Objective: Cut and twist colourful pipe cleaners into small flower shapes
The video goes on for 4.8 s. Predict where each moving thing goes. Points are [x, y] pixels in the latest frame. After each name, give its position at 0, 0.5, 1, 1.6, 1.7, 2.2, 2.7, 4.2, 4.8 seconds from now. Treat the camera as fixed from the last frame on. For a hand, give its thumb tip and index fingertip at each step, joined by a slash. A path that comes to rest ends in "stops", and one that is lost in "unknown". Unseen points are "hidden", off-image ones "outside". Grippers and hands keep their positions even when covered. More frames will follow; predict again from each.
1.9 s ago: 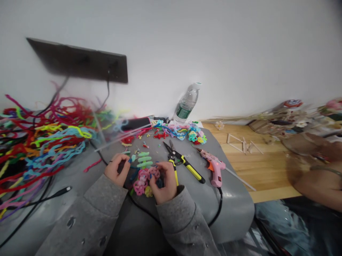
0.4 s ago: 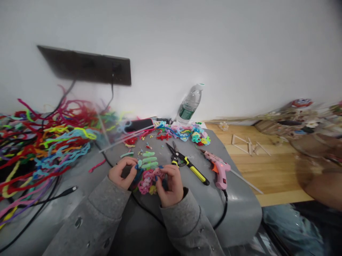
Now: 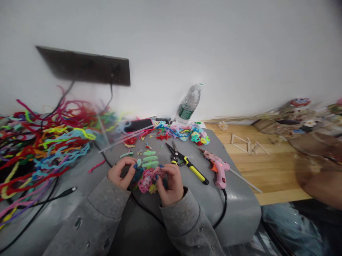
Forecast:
small mint green pipe cleaner piece: [139, 162] [141, 163] [140, 163] [139, 154] [139, 154] [140, 154] [139, 154] [141, 152] [138, 155]
left hand: [134, 165]/[136, 166] [136, 166]/[137, 168] [134, 165]/[136, 167] [134, 156]/[134, 160] [134, 156]/[135, 159] [134, 156]/[135, 159] [135, 156]/[135, 159] [137, 155]/[136, 157] [135, 156]/[134, 160]

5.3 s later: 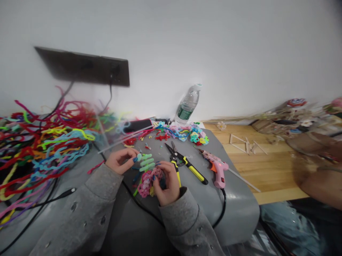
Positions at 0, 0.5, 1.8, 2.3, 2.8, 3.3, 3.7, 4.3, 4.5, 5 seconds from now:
pipe cleaner flower ornament with green bars: [148, 176] [149, 176] [155, 166] [146, 170] stops
small mint green pipe cleaner piece: [139, 156] [138, 155] [129, 156] [132, 169] [140, 187] [157, 162] [157, 160] [157, 159] [157, 157] [160, 160]
left hand: [136, 159]/[135, 161] [135, 156]/[134, 159] [129, 159]/[127, 163] [133, 173]/[132, 179] [144, 185]/[144, 194] [126, 150]/[127, 155] [134, 154]/[132, 157] [138, 161]/[138, 159] [139, 164]/[140, 160] [141, 157]/[139, 155]
right hand: [157, 178]/[157, 167] [155, 176]/[158, 165] [158, 171]/[165, 157] [156, 169]/[151, 160] [142, 188]/[145, 188] [157, 160]/[159, 161] [156, 160]/[159, 159] [156, 157]/[159, 157] [157, 155]/[160, 155] [160, 160]/[160, 154]

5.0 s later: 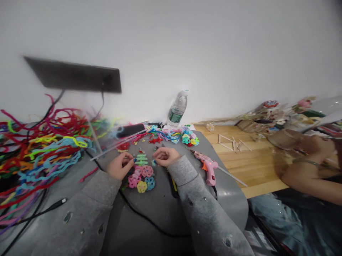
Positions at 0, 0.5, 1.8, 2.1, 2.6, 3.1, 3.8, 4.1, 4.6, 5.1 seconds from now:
right hand: [155, 163]/[154, 158] [160, 162]/[161, 160] [155, 164]/[157, 158] [155, 165]/[157, 158] [155, 165]/[158, 161] [154, 164]/[157, 159] [152, 165]/[156, 161] [153, 164]/[156, 161] [154, 164]/[154, 162] [158, 159]/[158, 160]

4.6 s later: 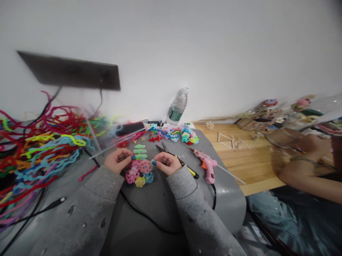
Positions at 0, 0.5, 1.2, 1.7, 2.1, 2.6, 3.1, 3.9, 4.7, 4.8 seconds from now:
pipe cleaner flower ornament with green bars: [140, 167] [140, 167] [144, 173] stops
left hand: [136, 156]/[132, 155] [137, 157]/[132, 156] [142, 163]/[137, 161] [142, 163]/[138, 160] [142, 164]/[139, 158] [142, 164]/[141, 160] [143, 164]/[142, 159] [143, 161]/[142, 161] stops
right hand: [153, 163]/[153, 160] [157, 157]/[158, 159] [154, 160]/[155, 162] [153, 161]/[156, 163] [156, 157]/[156, 159] [156, 158]/[157, 159] stops

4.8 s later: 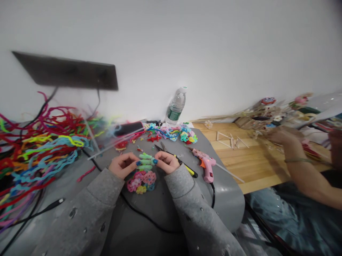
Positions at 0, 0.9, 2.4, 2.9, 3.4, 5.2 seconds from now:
small mint green pipe cleaner piece: [153, 161] [153, 161] [151, 162] [152, 161] [155, 159] [158, 174]
right hand: [154, 160]/[154, 162] [155, 161]/[155, 162] [151, 162]/[153, 162] [152, 161]/[154, 162] [156, 158]/[156, 159] [190, 162]/[194, 168]

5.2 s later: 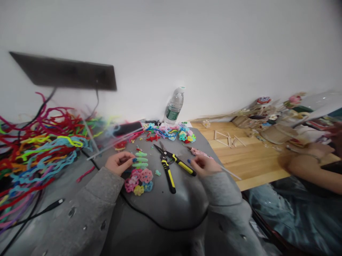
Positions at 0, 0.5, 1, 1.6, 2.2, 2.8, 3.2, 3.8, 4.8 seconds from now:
pink hot glue gun: [202, 156] [206, 161] [221, 163] [175, 174] [172, 173] [173, 173] [174, 174] [178, 174] [206, 160]
right hand: [188, 161]/[192, 167] [200, 169]/[209, 174] [204, 168]/[202, 169] [171, 182]/[164, 188] [167, 181]/[162, 186] [167, 182]/[161, 184] [168, 182]/[164, 188] [173, 182]/[164, 184] [203, 163]/[202, 171]

